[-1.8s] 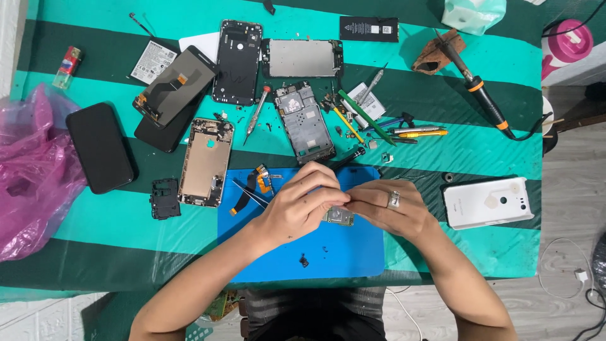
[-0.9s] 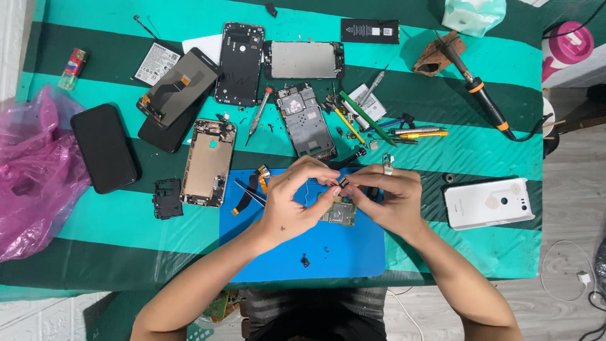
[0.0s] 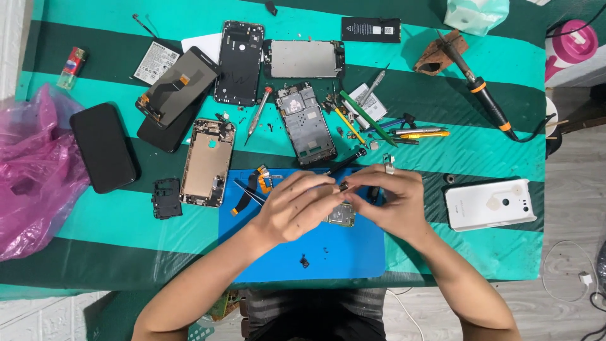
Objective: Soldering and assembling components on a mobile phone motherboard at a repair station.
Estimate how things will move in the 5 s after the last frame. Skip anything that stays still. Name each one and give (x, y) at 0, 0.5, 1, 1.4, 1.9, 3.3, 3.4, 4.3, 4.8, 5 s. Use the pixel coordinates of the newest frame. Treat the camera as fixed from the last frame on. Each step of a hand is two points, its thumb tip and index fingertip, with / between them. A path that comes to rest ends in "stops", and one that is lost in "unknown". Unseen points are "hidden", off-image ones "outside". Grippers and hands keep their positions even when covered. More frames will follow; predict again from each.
small black phone component: (344, 187) (345, 195) (347, 200) (347, 203) (346, 201) (337, 187) (336, 187) (340, 186) stops
left hand: (333, 203)/(345, 199) (336, 197)/(342, 193) (343, 197)/(350, 200) (345, 200)/(349, 209) (343, 197)/(347, 204) (333, 185)/(339, 171) (334, 185)/(338, 170) (335, 187)/(341, 180) (338, 188)/(346, 189) (339, 189)/(347, 189)
right hand: (346, 190)/(344, 184) (346, 203)/(348, 189) (346, 206)/(347, 196) (341, 200)/(347, 204) (337, 201)/(345, 202) (339, 188)/(338, 183) (338, 188)/(337, 186) (338, 195)/(339, 182) (342, 191)/(338, 179) (342, 191)/(340, 180)

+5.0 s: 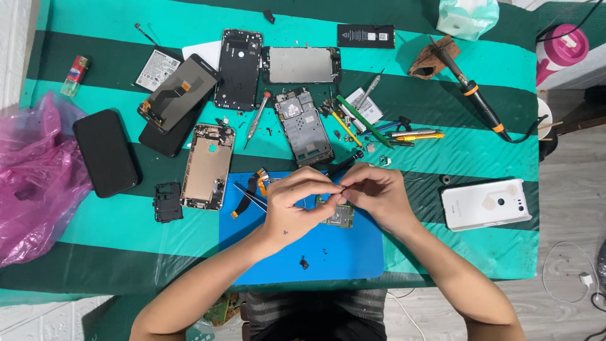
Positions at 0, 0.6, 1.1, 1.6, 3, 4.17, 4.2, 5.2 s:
small black phone component: (342, 190) (342, 190) (338, 189) (339, 188) (316, 156) (289, 134) (290, 134) (302, 144)
golden yellow metal tool: (420, 136) (420, 136) (420, 136) (420, 136) (420, 136) (420, 136) (420, 136) (450, 137)
left hand: (338, 190)/(345, 190) (337, 189)/(345, 189) (337, 188)/(340, 185) (333, 185)/(340, 186) (316, 160)/(313, 150) (283, 138)/(295, 130) (284, 138)/(295, 131) (296, 145)/(305, 141)
right hand: (340, 192)/(339, 182) (339, 193)/(337, 182) (340, 193)/(336, 180) (339, 196)/(338, 182) (366, 154)/(363, 154) (416, 134)/(403, 130) (415, 136)/(403, 131) (428, 159)/(424, 149)

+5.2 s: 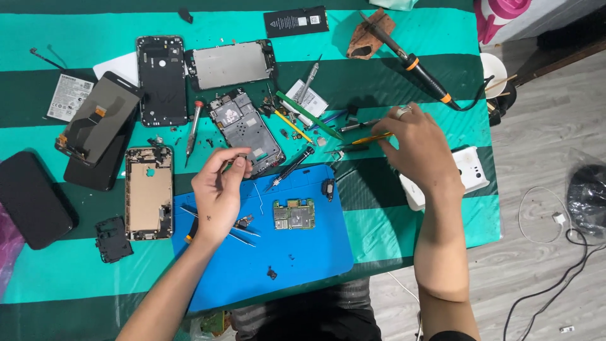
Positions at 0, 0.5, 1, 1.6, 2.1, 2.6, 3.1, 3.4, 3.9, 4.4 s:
small black phone component: (245, 155) (245, 155) (238, 152) (255, 166) (258, 187) (242, 178) (258, 199) (258, 199) (232, 179) (148, 132)
plain silver precision screwdriver: (307, 84) (307, 84) (307, 84) (314, 116) (322, 149) (328, 149) (327, 173) (324, 179) (328, 152) (338, 121)
left hand: (238, 158)/(248, 151) (238, 158)/(247, 151) (231, 155)/(241, 147) (251, 171)/(255, 161) (260, 187)/(261, 182) (236, 175)/(240, 173) (257, 192)/(262, 194) (259, 195)/(261, 196) (228, 177)/(229, 178) (154, 131)/(146, 125)
right hand: (382, 145)/(376, 135) (359, 161)/(357, 152) (352, 153)/(353, 146) (309, 68)/(308, 69) (301, 163)/(310, 152) (303, 167)/(314, 148) (302, 190)/(316, 185) (301, 196)/(317, 193) (306, 171)/(311, 156) (343, 126)/(339, 123)

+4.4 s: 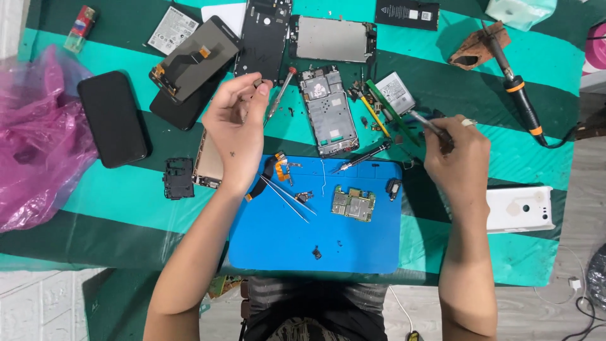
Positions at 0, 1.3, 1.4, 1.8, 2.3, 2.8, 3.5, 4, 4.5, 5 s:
small black phone component: (262, 82) (161, 54) (171, 55) (185, 58) (197, 58) (338, 141) (356, 164) stops
silver screwdriver with red cap: (280, 94) (280, 94) (280, 94) (280, 94) (354, 109) (444, 127) (425, 150) (420, 159) (419, 160) (408, 152)
plain silver precision screwdriver: (426, 123) hidden hidden (438, 129) stops
black precision screwdriver: (365, 156) (381, 152) (379, 152) (376, 152) (373, 152) (373, 152) (373, 152) (373, 152) (373, 152) hidden
left hand: (268, 84)/(263, 75) (166, 58)/(160, 51) (177, 58)/(170, 50) (189, 64)/(186, 58) (196, 63)/(191, 56) (339, 141)/(336, 138) (354, 162)/(361, 165) (345, 162)/(356, 164) stops
right hand: (429, 129)/(426, 125) (388, 153)/(387, 142) (384, 154)/(383, 140) (330, 120)/(305, 114) (308, 88)/(298, 77) (421, 125)/(421, 119) (379, 162)/(394, 156) (376, 163)/(393, 160) (374, 163)/(391, 161) (378, 155)/(392, 154)

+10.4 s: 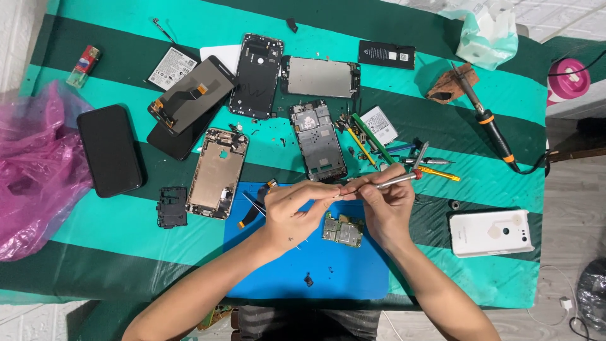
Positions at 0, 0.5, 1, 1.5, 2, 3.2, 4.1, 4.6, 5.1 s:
silver screwdriver with red cap: (389, 182) (399, 196) (397, 193) (399, 195) (395, 193) (399, 196) (395, 191) (398, 194) (393, 190)
right hand: (362, 186)/(375, 184) (364, 193)/(382, 191) (361, 193)/(380, 191) (362, 192)/(382, 192) (358, 196)/(378, 192) (364, 197)/(384, 194) (361, 194)/(379, 191) (362, 195)/(382, 192) (361, 193)/(377, 190)

